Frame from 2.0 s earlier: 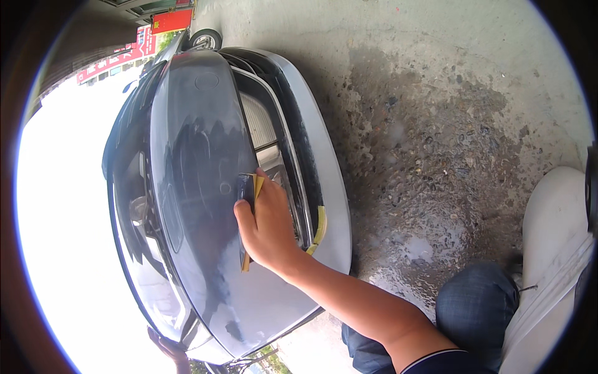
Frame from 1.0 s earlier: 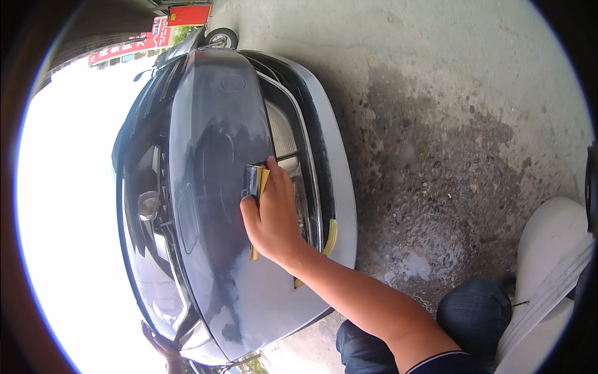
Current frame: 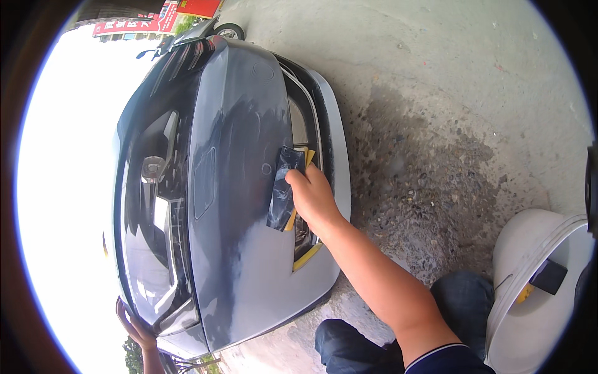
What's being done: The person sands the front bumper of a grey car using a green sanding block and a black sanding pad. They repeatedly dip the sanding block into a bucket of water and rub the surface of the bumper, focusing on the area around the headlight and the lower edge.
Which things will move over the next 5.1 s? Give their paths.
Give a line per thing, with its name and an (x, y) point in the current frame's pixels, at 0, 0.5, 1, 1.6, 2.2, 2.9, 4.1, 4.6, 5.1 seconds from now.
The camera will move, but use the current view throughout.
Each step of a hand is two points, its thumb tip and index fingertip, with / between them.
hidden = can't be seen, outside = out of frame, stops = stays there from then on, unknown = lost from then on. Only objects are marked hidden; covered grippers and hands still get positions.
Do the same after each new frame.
dark sandpaper with yellow backing: (288, 187) (286, 271) (288, 175) (287, 279) (276, 227) (270, 221) hidden hidden hidden
white plastic bucket: (540, 285) (540, 285) (540, 285) (540, 285) (540, 285) (540, 285) (553, 284) hidden hidden
left hand: (128, 316)/(120, 300) (128, 313)/(118, 297) (127, 314)/(118, 297) (123, 312)/(115, 296) (117, 315)/(106, 300) (119, 317)/(109, 304) (513, 277)/(507, 263) (561, 170)/(552, 155) (557, 126)/(544, 124)
right hand: (291, 172)/(286, 171) (288, 266)/(288, 242) (289, 166)/(283, 168) (285, 277)/(288, 253) (272, 252)/(287, 219) (261, 238)/(280, 206) unknown

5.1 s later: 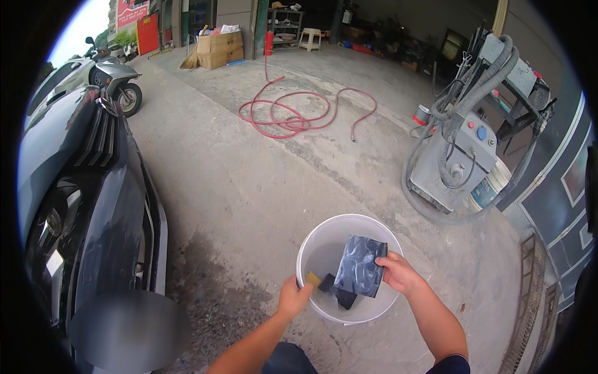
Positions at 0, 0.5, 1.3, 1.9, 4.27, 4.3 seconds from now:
dark sandpaper with yellow backing: (361, 266) (363, 278) (143, 291) (168, 341) (133, 350) (133, 349)
left hand: (314, 284)/(309, 282) (227, 337)/(215, 326) (116, 357)/(112, 328) (130, 339)/(132, 314) (156, 359)/(126, 345) (157, 360)/(126, 346)
right hand: (380, 261)/(372, 255) (343, 274)/(338, 269) (158, 280)/(149, 265) (176, 335)/(172, 331) (124, 355)/(125, 337) (125, 356)/(125, 338)

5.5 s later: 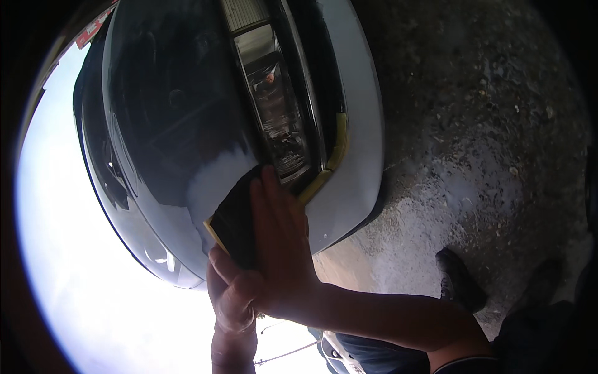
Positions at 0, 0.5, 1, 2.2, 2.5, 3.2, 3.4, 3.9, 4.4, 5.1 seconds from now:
dark sandpaper with yellow backing: (238, 220) (257, 246) (249, 225) (263, 239) (256, 236) (275, 256) (269, 246) (368, 169) (296, 251) (273, 246)
left hand: (262, 287)/(259, 233) (265, 290)/(267, 247) (267, 281)/(272, 244) (280, 295)/(281, 256) (277, 295)/(281, 253) (287, 293)/(290, 274) (283, 296)/(286, 255) (155, 308)/(145, 222) (140, 248)/(114, 224) (139, 251)/(115, 224)
right hand: (222, 259)/(268, 187) (224, 267)/(266, 199) (225, 259)/(267, 186) (243, 271)/(276, 202) (237, 276)/(273, 201) (249, 279)/(281, 208) (247, 277)/(281, 206) (329, 196)/(342, 172) (290, 281)/(293, 226) (259, 270)/(275, 216)

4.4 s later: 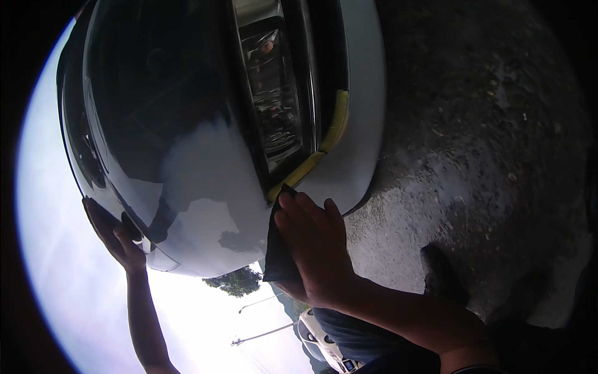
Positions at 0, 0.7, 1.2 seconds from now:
dark sandpaper with yellow backing: (280, 238) (256, 231) (255, 221)
right hand: (272, 271)/(280, 211) (239, 256)/(260, 199) (236, 247)/(256, 192)

